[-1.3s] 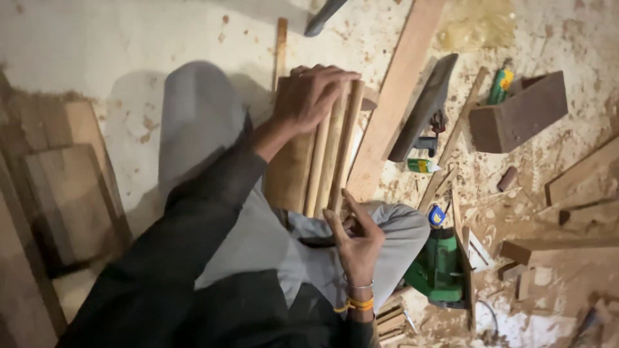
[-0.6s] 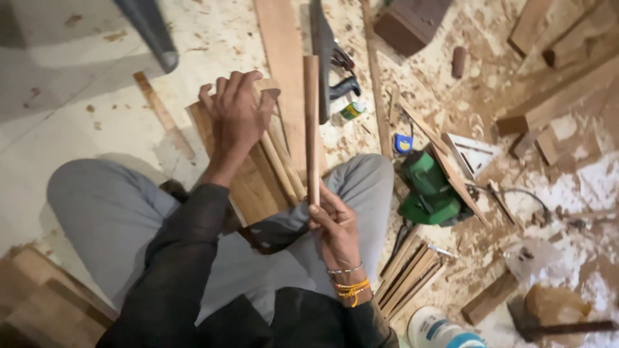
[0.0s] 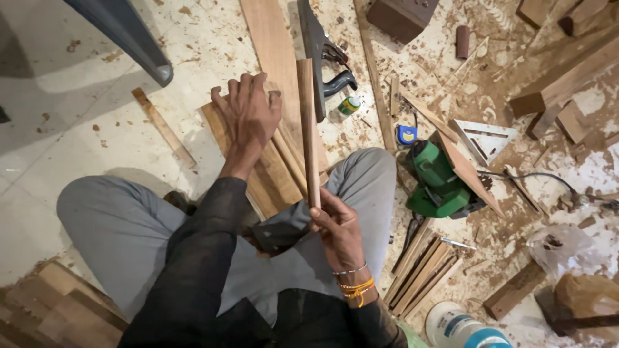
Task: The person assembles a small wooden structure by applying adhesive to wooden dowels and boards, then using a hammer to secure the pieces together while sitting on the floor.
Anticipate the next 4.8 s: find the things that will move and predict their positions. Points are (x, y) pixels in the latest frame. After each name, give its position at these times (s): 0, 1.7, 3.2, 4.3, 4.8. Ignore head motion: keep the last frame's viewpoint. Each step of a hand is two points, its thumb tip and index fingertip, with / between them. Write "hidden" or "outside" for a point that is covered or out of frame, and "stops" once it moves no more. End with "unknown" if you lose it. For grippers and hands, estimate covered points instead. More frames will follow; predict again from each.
rounded wooden strip: (309, 137) (302, 158) stops
wooden structure with rounded ends: (263, 159) (247, 154) (247, 154) (247, 165) (235, 169)
left hand: (275, 95)/(262, 75) (224, 130)/(178, 99) (166, 133)/(153, 108) (197, 118)/(182, 105) (188, 115)/(183, 104)
right hand: (313, 211)/(314, 188) (429, 306)/(424, 301) (246, 197)/(246, 175) (264, 228)/(250, 209) (265, 224)/(251, 212)

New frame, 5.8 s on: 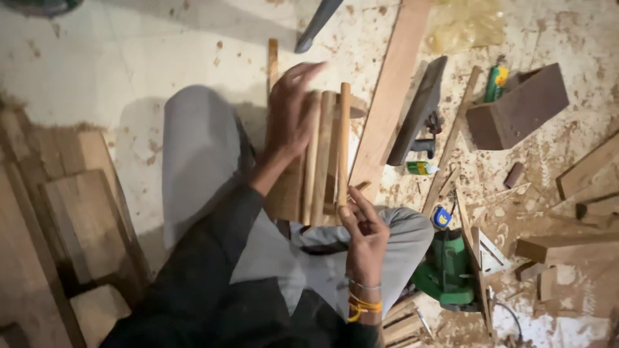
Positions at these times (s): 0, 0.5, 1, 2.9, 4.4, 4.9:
rounded wooden strip: (343, 147) (368, 168) (362, 153) hidden hidden (401, 213)
metal hand plane: (420, 112) (420, 112) (429, 112) (439, 133) (375, 215) (456, 206)
small green and white glue bottle: (421, 168) (421, 168) hidden (443, 216) (492, 226) (492, 226)
left hand: (315, 89)/(321, 69) (365, 197)/(368, 201) (339, 186)/(344, 191) (404, 239)/(395, 245) (340, 195)/(350, 211) (376, 237)/(361, 263)
right hand: (341, 211)/(351, 189) (353, 232)/(337, 221) (428, 138)/(420, 134) (423, 189)/(425, 187) (395, 288)/(386, 287) (445, 308)/(432, 297)

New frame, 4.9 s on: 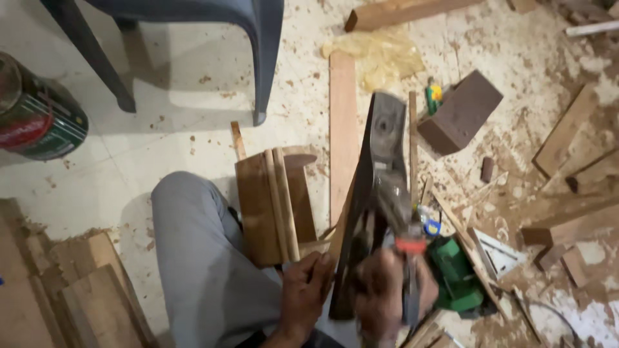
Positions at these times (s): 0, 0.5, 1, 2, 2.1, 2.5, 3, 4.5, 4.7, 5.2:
rounded wooden strip: (340, 224) (351, 238) (352, 257) (341, 246) (352, 252) (346, 172) (397, 264) hidden hidden (339, 262)
metal hand plane: (375, 203) (400, 184) (404, 186) (383, 197) (410, 167) (343, 286) (397, 184) (376, 204) (377, 208) (395, 186)
left hand: (326, 250)/(324, 278) (337, 259)/(322, 290) (338, 275)/(329, 302) (324, 269)/(315, 294) (332, 278)/(320, 303) (313, 246)/(321, 259) (344, 296)/(345, 300) (336, 245)/(346, 247) (338, 246)/(349, 246) (328, 266)/(338, 259)
right hand: (372, 278)/(366, 276) (394, 276)/(388, 269) (407, 281)/(402, 270) (426, 253)/(413, 268) (440, 233)/(426, 252) (417, 272)/(416, 260) (413, 264)/(416, 252) (391, 296)/(385, 301) (405, 281)/(399, 286) (427, 241)/(423, 257)

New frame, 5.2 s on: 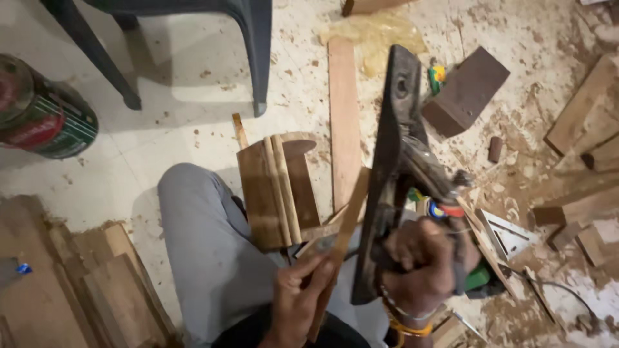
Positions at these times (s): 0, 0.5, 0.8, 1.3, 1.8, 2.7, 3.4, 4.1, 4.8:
rounded wooden strip: (339, 251) (287, 202) (284, 193) (287, 161) (289, 190) hidden (300, 188) (289, 190) (301, 184)
metal hand plane: (397, 174) (353, 236) (343, 241) (315, 235) (299, 163) (310, 218) (340, 138) (386, 135) (372, 142)
left hand: (327, 256)/(337, 249) (281, 206)/(294, 218) (280, 194)/(291, 209) (285, 208)/(295, 210) (288, 199)/(296, 214) (285, 209)/(296, 211) (296, 201)/(301, 216) (290, 200)/(297, 187) (283, 145)/(271, 124)
right hand: (427, 233)/(422, 249) (365, 293)/(370, 289) (354, 287)/(353, 277) (327, 274)/(325, 276) (312, 172)/(313, 176) (323, 224)/(316, 221) (354, 148)/(356, 140) (386, 139)/(393, 138) (313, 219)/(320, 202)

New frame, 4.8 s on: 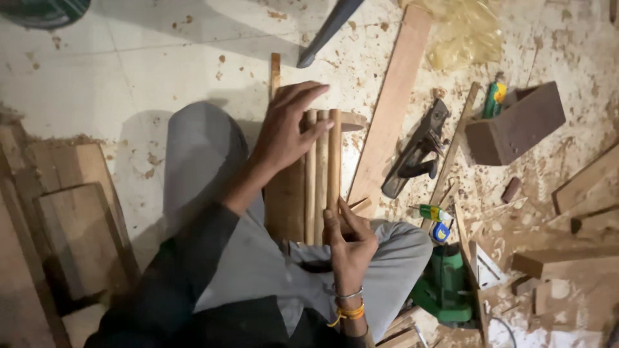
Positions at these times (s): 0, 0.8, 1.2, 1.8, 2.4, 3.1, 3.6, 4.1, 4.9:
rounded wooden strip: (334, 174) (332, 173) (334, 173) (334, 169) (331, 167) stops
wooden structure with rounded ends: (305, 179) (301, 174) (298, 175) (300, 172) (302, 168) (303, 165) (310, 161) (310, 164) (302, 165)
left hand: (332, 123)/(328, 92) (337, 123)/(332, 105) (338, 125)/(334, 108) (341, 141)/(334, 103) (336, 138)/(326, 104) (334, 152)/(326, 100) (336, 149)/(329, 97) stops
right hand: (331, 214)/(345, 198) (333, 245)/(335, 228) (338, 251)/(333, 233) (338, 246)/(335, 231) (332, 237)/(343, 223) (328, 237)/(356, 214) (331, 234)/(370, 216) (332, 233)/(367, 214) (331, 235)/(362, 218)

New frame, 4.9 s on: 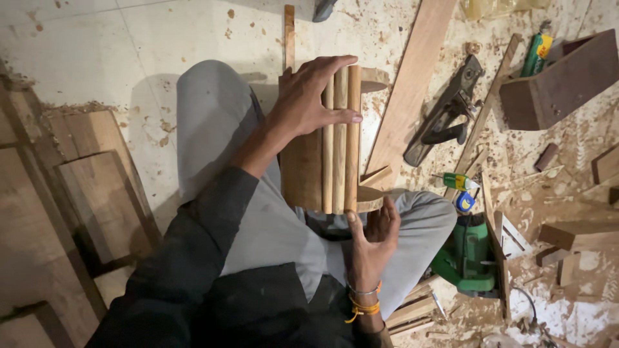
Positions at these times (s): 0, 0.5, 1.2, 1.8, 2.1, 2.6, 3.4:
rounded wooden strip: (352, 140) (353, 144) (354, 142) (354, 142) (354, 142) (354, 142) (332, 136)
small green and white glue bottle: (458, 181) (458, 181) (460, 189) (460, 188) (458, 189) (456, 190) (486, 199)
left hand: (358, 123)/(351, 60) (358, 127)/(358, 63) (366, 149)/(374, 119) (371, 145)/(355, 85) (369, 145)/(355, 87) (368, 147)/(352, 88) (316, 99)/(288, 75)
right hand: (353, 215)/(386, 197) (426, 237)/(430, 235) (454, 189)/(466, 191) (454, 185)/(466, 193) (454, 187)/(466, 190) (449, 189)/(463, 188) (398, 229)/(428, 222)

